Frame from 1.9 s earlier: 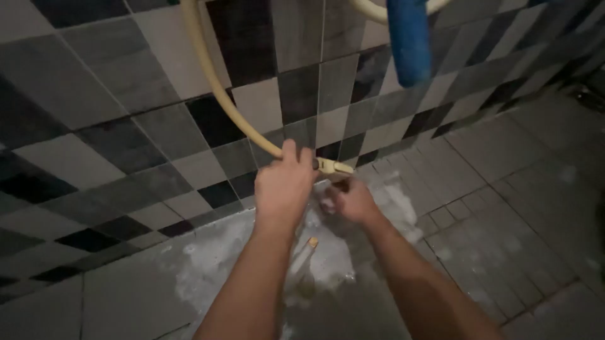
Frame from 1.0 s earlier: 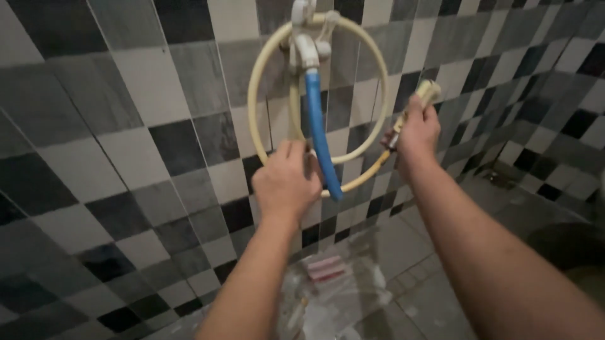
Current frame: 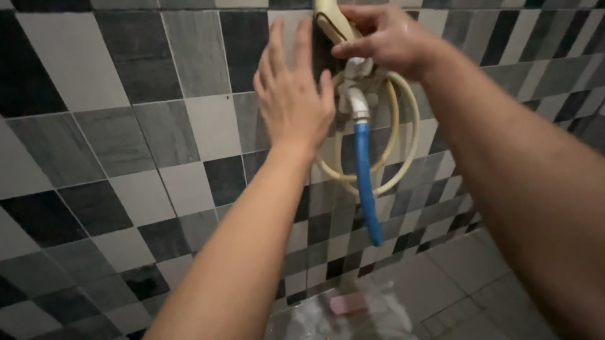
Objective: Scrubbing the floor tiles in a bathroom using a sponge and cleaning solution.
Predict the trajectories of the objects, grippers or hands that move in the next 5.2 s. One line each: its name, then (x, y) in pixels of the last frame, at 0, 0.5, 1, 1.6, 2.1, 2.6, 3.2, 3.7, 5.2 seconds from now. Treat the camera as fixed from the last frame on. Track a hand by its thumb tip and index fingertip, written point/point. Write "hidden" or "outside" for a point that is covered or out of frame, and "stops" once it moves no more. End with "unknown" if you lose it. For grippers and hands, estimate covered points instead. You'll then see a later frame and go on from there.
cream bidet sprayer with hose: (335, 24) (343, 35) (305, 90) (322, 166) (283, 167) (283, 167) hidden hidden hidden
pink scrub brush: (348, 303) (348, 303) (348, 303) (348, 303) (348, 303) (348, 303) (348, 303) (331, 264) (323, 257)
cleaning solution spray bottle: outside outside outside outside outside outside outside (324, 317) (317, 297)
left hand: (324, 73)/(299, 18) (326, 45)/outside (303, 109)/(283, 84) (333, 182)/(310, 176) (307, 196)/(263, 175) (328, 241)/(322, 238) outside/(302, 301) (336, 335)/(324, 296) (332, 287)/(319, 284)
right hand: (337, 52)/(329, 14) (328, 58)/(318, 37) (346, 63)/(348, 55) (386, 89)/(394, 73) (375, 180)/(371, 195) (374, 225)/(352, 240) (367, 305)/(371, 292) (350, 301)/(349, 274) (321, 316)/(323, 300)

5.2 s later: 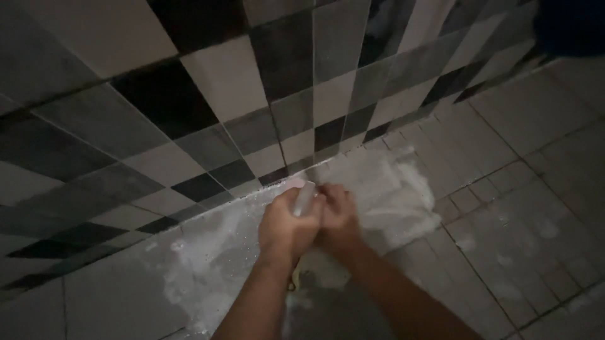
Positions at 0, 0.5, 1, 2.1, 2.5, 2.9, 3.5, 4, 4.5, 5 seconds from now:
pink scrub brush: (297, 184) (348, 169) (403, 187) (427, 266) (343, 315) (390, 242) (390, 213) (393, 183) (332, 181) (316, 188)
cleaning solution spray bottle: (301, 212) (296, 216) (313, 229) (316, 250) (309, 245) (320, 246) (317, 230) (294, 231) stops
left hand: (324, 195)/(305, 187) (315, 207)/(299, 196) (328, 228)/(312, 203) (327, 256)/(316, 222) (319, 256)/(308, 223) (331, 254)/(319, 219) (326, 239)/(313, 207) (305, 239)/(293, 209) stops
right hand: (312, 218)/(314, 199) (351, 178)/(356, 176) (389, 177)/(402, 179) (415, 226)/(423, 226) (329, 273)/(332, 265) (377, 210)/(385, 213) (376, 197)/(384, 193) (378, 176)/(383, 167) (337, 184)/(339, 172) (334, 190)/(329, 176)

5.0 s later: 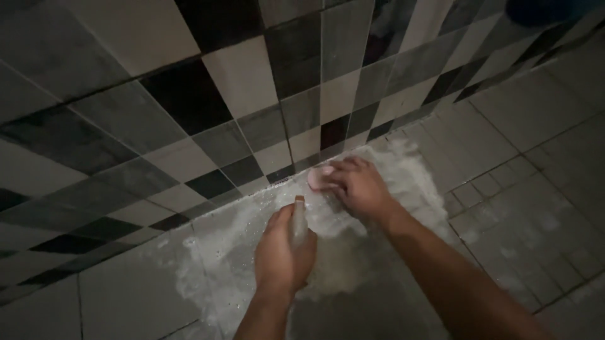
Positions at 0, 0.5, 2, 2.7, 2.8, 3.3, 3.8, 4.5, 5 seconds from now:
pink scrub brush: (324, 177) (337, 160) (369, 150) (316, 175) (318, 175) (380, 144) (349, 158) (342, 168) (320, 221)
left hand: (309, 234)/(295, 203) (308, 234)/(298, 202) (313, 224)/(302, 199) (311, 225)/(301, 204) (308, 220)/(300, 198) (300, 235)/(293, 208) (299, 227)/(295, 206) (301, 234)/(292, 205) (313, 235)/(304, 206)
right hand: (337, 187)/(332, 173) (322, 177)/(343, 149) (350, 162)/(389, 134) (293, 189)/(322, 170) (295, 189)/(324, 172) (355, 153)/(386, 137) (340, 173)/(345, 167) (324, 188)/(333, 175) (314, 229)/(326, 209)

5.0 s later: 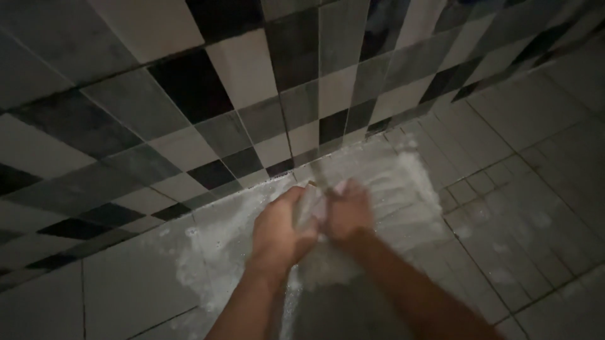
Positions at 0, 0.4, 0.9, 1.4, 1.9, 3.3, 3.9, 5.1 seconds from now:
pink scrub brush: (322, 209) (354, 196) (425, 183) (391, 197) (410, 173) (385, 138) (338, 171) (393, 238)
cleaning solution spray bottle: (303, 212) (311, 225) (321, 231) (328, 228) (298, 233) (292, 216) (304, 219) (342, 253)
left hand: (314, 218)/(307, 191) (319, 237)/(314, 212) (327, 245)/(325, 217) (330, 246)/(331, 220) (305, 248)/(301, 220) (306, 204)/(297, 204) (320, 209)/(303, 207) (365, 261)/(346, 248)
right hand: (317, 217)/(329, 198) (334, 208)/(359, 191) (399, 190)/(426, 193) (371, 210)/(394, 198) (392, 191)/(412, 178) (376, 145)/(383, 153) (342, 183)/(340, 177) (397, 263)/(395, 242)

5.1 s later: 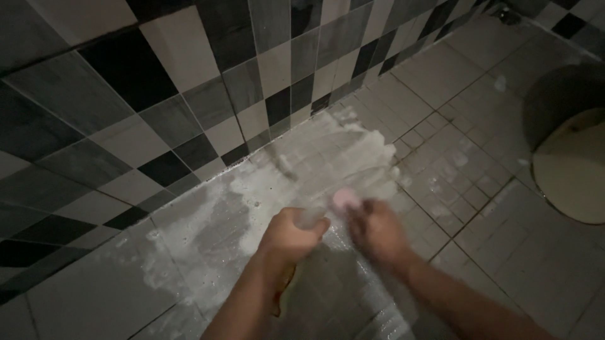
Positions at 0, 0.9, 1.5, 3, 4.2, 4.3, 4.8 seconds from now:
pink scrub brush: (347, 202) (308, 191) (253, 167) (324, 162) (373, 249) (377, 252) (361, 276)
cleaning solution spray bottle: (304, 222) (276, 204) (253, 181) (286, 201) (346, 228) (344, 235) (351, 239)
left hand: (325, 222)/(308, 218) (295, 195)/(286, 204) (268, 166)/(247, 170) (305, 195)/(291, 195) (364, 244)/(346, 234) (365, 245)/(343, 219) (370, 240)/(357, 230)
right hand: (354, 223)/(349, 206) (313, 204)/(314, 196) (266, 183)/(267, 172) (326, 174)/(328, 167) (373, 271)/(373, 248) (384, 274)/(381, 250) (359, 296)/(354, 277)

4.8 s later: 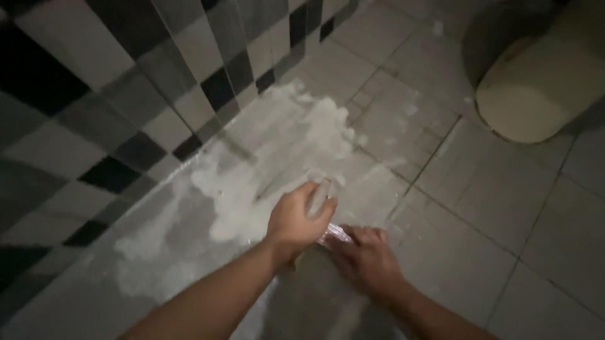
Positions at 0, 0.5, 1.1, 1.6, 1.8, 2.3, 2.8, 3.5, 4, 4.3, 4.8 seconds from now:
pink scrub brush: (336, 236) (357, 183) (387, 188) (373, 206) (342, 273) (344, 231) (378, 182) (344, 235) (362, 173) (325, 228) (318, 208)
cleaning solution spray bottle: (317, 202) (317, 228) (346, 264) (327, 269) (321, 266) (325, 263) (319, 256) (320, 250) (319, 255) (317, 254) (298, 255)
left hand: (334, 199)/(322, 193) (332, 224)/(322, 209) (376, 261)/(344, 253) (350, 261)/(330, 254) (338, 258)/(319, 253) (341, 254)/(322, 247) (339, 249)/(317, 243) (337, 241)/(316, 237) (341, 248)/(319, 247) (338, 246)/(318, 239) (317, 245)/(300, 249)
right hand: (336, 256)/(329, 238) (357, 201)/(358, 186) (388, 205)/(389, 191) (373, 216)/(378, 214) (344, 290)/(334, 273) (353, 248)/(349, 239) (385, 190)/(388, 186) (355, 255)/(357, 236) (363, 190)/(369, 178) (332, 249)/(326, 233) (324, 225)/(324, 213)

